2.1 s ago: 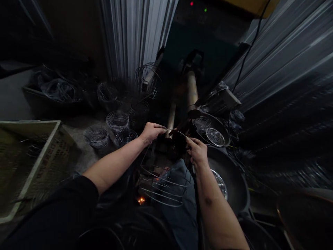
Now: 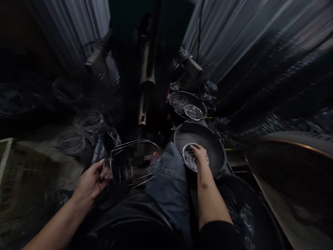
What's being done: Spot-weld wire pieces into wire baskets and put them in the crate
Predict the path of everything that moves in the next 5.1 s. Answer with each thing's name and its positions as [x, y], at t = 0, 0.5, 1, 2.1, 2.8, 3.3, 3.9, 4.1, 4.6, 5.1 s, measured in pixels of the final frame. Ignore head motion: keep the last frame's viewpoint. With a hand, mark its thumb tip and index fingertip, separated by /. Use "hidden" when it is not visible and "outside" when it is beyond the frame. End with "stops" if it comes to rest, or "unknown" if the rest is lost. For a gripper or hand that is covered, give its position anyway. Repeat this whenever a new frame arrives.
wire basket with loop handle: [134, 165] [137, 158] [141, 150] [123, 145] [126, 136] [135, 142] [136, 138] [136, 134] [132, 127] [129, 130]
small metal wire piece: hidden hidden [194, 165] [144, 138] [143, 129] [142, 138] [144, 135] [144, 130] [143, 120] [144, 119]

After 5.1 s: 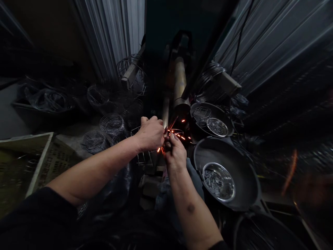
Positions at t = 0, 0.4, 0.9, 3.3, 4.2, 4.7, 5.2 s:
wire basket with loop handle: [153, 143] [150, 141] [149, 143] [155, 169] [158, 168] [147, 170] [143, 170]
left hand: [162, 137]/[159, 137] [159, 133]/[156, 133] [161, 134]/[157, 133] [152, 167]/[147, 157] [157, 167]/[157, 158] [148, 168]/[149, 159] [142, 170]/[143, 159]
right hand: [170, 134]/[170, 135] [168, 145]/[170, 143] [165, 158]/[169, 155] [259, 226]/[263, 223] unknown

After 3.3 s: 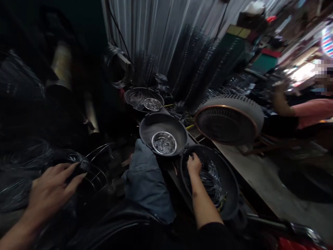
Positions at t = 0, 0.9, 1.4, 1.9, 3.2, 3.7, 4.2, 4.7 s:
wire basket with loop handle: [91, 170] [96, 167] [83, 176] [79, 179] [73, 178] [81, 159] [74, 150] [68, 144]
small metal wire piece: hidden hidden hidden [158, 160] [148, 164] [93, 155] [87, 143] [84, 133]
left hand: [81, 170]/[78, 165] [93, 166]/[92, 159] [82, 173]/[81, 165] [75, 180]/[74, 170] [77, 179]/[71, 170] [84, 161]/[81, 152] [79, 150]/[78, 144] [77, 139]/[77, 136]

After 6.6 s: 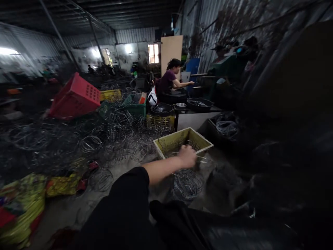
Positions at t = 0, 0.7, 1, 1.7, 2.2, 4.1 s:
wire basket with loop handle: hidden hidden [194, 182] outside outside outside
left hand: [193, 162]/[191, 160] [187, 170]/[184, 164] [200, 194]/[198, 193] [287, 225]/[304, 236] outside outside

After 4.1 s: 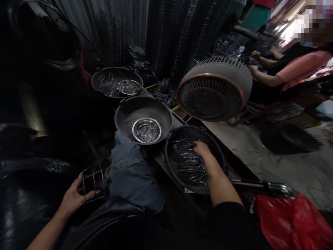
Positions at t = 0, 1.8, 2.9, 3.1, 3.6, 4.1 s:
wire basket with loop handle: [95, 183] [34, 192] [5, 159] [5, 158] [7, 151] [9, 151]
long bent wire piece: hidden [195, 152] [30, 137] [28, 135] [29, 128] [29, 129]
left hand: [98, 186]/[84, 171] [39, 198]/[10, 182] [16, 173]/outside [14, 171]/outside [14, 165]/outside [16, 165]/outside
right hand: [196, 149]/[192, 144] [203, 157]/[206, 157] [26, 131]/[55, 128] [22, 128]/[53, 125] [26, 122]/[52, 119] [28, 122]/[55, 122]

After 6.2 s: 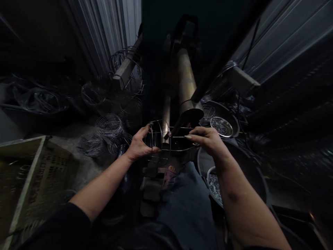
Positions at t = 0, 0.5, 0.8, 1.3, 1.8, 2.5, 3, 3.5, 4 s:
wire basket with loop handle: [163, 139] [165, 141] [165, 145] [145, 198] [149, 215] [143, 187] [147, 186] [161, 164] [161, 157]
left hand: [159, 149]/[153, 126] [160, 150]/[154, 125] [158, 155]/[151, 128] [131, 185]/[126, 168] [131, 225]/[145, 201] [138, 204]/[130, 175] [141, 202]/[135, 177] [153, 181]/[147, 155] [154, 171]/[149, 146]
right hand: [187, 137]/[189, 138] [187, 135]/[188, 136] [190, 143]/[192, 140] [142, 221]/[137, 207] [162, 188]/[161, 188] [170, 185]/[169, 171] [172, 170]/[170, 164] [185, 150]/[187, 150] [183, 141]/[185, 142]

